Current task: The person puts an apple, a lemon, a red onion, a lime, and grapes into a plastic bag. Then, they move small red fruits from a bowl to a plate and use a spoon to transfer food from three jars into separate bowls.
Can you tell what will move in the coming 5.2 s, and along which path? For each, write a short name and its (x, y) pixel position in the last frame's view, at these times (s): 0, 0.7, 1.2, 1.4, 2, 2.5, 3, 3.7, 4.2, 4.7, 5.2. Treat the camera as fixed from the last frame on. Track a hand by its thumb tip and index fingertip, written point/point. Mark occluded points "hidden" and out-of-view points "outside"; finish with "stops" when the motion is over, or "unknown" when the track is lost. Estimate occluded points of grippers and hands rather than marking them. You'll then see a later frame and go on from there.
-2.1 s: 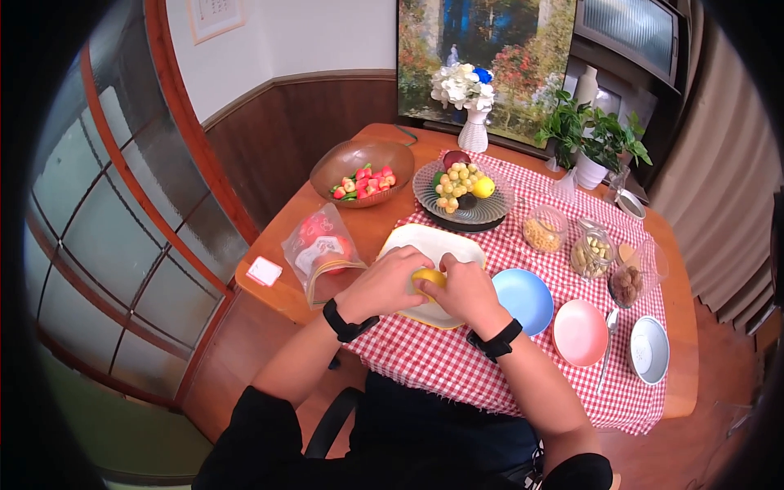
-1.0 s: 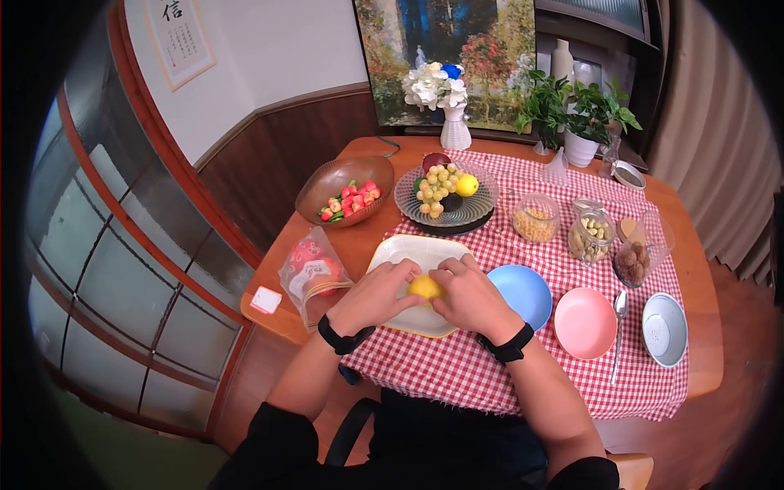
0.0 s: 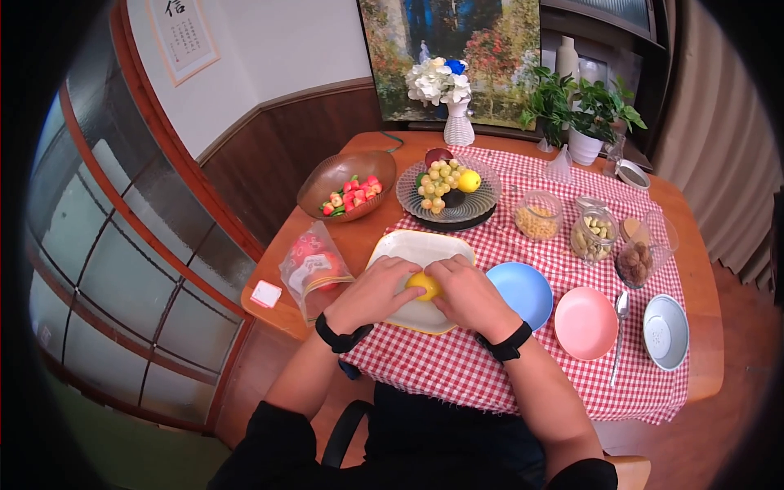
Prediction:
left hand: (419, 297)/(417, 272) (425, 293)/(419, 274) (423, 301)/(424, 274) (422, 300)/(422, 272) (422, 301)/(424, 272) (421, 297)/(422, 269) (426, 291)/(422, 267) (421, 296)/(422, 270) (419, 287)/(417, 270) (404, 272)/(409, 260) (421, 302)/(427, 271)

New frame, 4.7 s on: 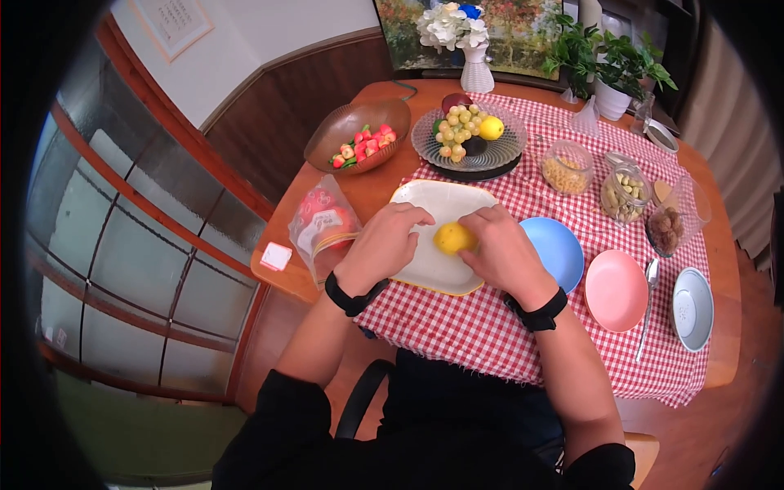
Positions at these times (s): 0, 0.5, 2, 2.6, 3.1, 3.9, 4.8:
yellow lemon: (454, 238) (446, 242) (442, 248) (451, 229) (354, 262) (323, 250) (311, 267)
clear zip bag with fruit: (325, 227) (325, 227) (325, 227) (325, 227) (322, 227) (309, 223) (322, 227)
left hand: (422, 227)/(427, 213) (441, 260)/(448, 225) (439, 263)/(443, 230) (388, 260)/(381, 236) (313, 264)/(306, 258) (305, 249)/(303, 247) (320, 273)/(306, 249)
right hand: (468, 251)/(465, 227) (461, 253)/(459, 232) (456, 262)/(454, 236) (458, 249)/(465, 217) (364, 279)/(372, 251) (314, 260)/(330, 246) (344, 301)/(346, 295)

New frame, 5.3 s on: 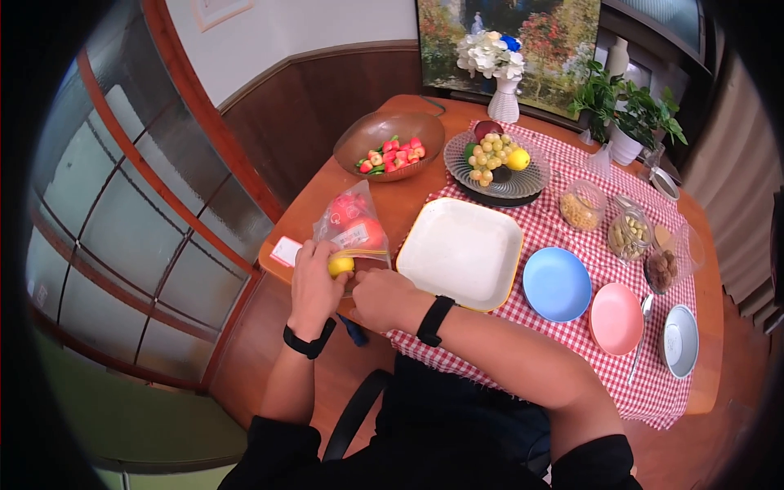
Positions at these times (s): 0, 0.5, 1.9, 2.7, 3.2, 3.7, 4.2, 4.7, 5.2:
yellow lemon: (341, 265) (345, 264) (350, 247) hidden hidden (341, 247) stops
yellow lemon: (517, 159) (517, 159) (517, 159) (538, 156) (554, 153) (483, 257) (476, 267) stops
left hand: (346, 274)/(337, 252) (347, 279)/(337, 244) (343, 258)/(344, 252) (518, 161)/(528, 152) (553, 163)/(558, 140) (481, 271)/(473, 240) (474, 284)/(478, 252) (466, 274)/(467, 248) (471, 276)/(465, 255)
right hand: (363, 308)/(366, 303) (405, 293)/(407, 282) (471, 255)/(473, 251) (492, 280)/(493, 276) (511, 261)/(510, 260) (502, 273)/(503, 236) (488, 282)/(487, 259) stops

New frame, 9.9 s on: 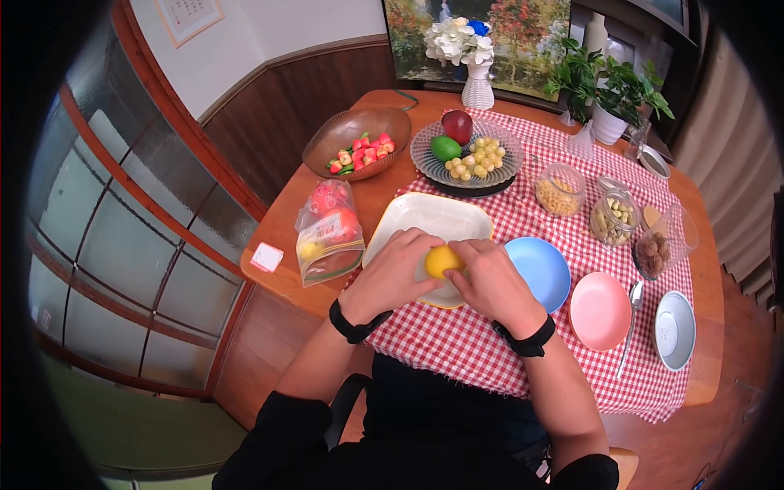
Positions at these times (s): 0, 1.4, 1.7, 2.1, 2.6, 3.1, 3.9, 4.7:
yellow lemon: (443, 261) (336, 279) (326, 273) (330, 262) (324, 265) (319, 273) (303, 247) (287, 236)
clear zip bag with fruit: (328, 232) (328, 232) (328, 232) (321, 225) (321, 226) (319, 230) (319, 223) (313, 221)
left hand: (438, 281)/(440, 245) (340, 300)/(328, 266) (328, 284)/(315, 257) (339, 275)/(321, 244) (330, 271)/(320, 253) (333, 286)/(308, 276) (321, 256)/(295, 246) (299, 246)/(273, 227)
right hand: (451, 274)/(453, 250) (435, 271)/(439, 256) (361, 264)/(372, 253) (362, 253)/(368, 249) (360, 253)/(366, 256) (355, 255)/(363, 258) (335, 249)/(341, 251) (331, 191)/(342, 195)

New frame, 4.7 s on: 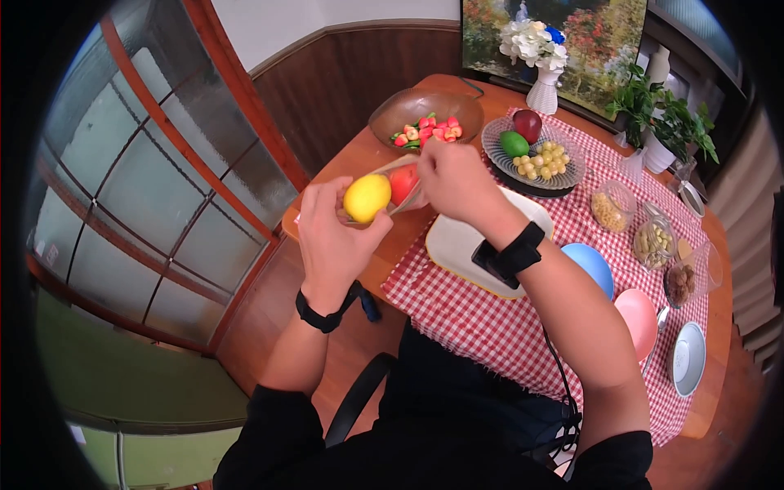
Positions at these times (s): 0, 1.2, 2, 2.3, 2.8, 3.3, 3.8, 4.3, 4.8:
yellow lemon: hidden (364, 193) (388, 198) (373, 199) (406, 222) (404, 220) (403, 220) (405, 215) (380, 221)
yellow lemon: (366, 197) (389, 154) (404, 160) (394, 157) (407, 182) (412, 178) (412, 183) (413, 182) (400, 183)
clear zip bag with fruit: (394, 187) (404, 179) (414, 182) (400, 186) (415, 198) (416, 195) (418, 198) (423, 193) (404, 202)
left hand: (377, 210)/(353, 185) (394, 160)/(380, 137) (403, 190)/(403, 152) (389, 183)/(384, 147) (391, 215)/(392, 184) (403, 208)/(399, 181) (404, 223)/(399, 198) (393, 201)/(386, 178) (377, 222)/(389, 177)
right hand: (421, 161)/(428, 167) (448, 133)/(451, 141) (457, 139)/(465, 141) (434, 159)/(437, 168) (438, 159)/(438, 165) (452, 155)/(445, 160) (453, 157)/(449, 165) (454, 151)/(454, 169) (445, 159)/(443, 174)

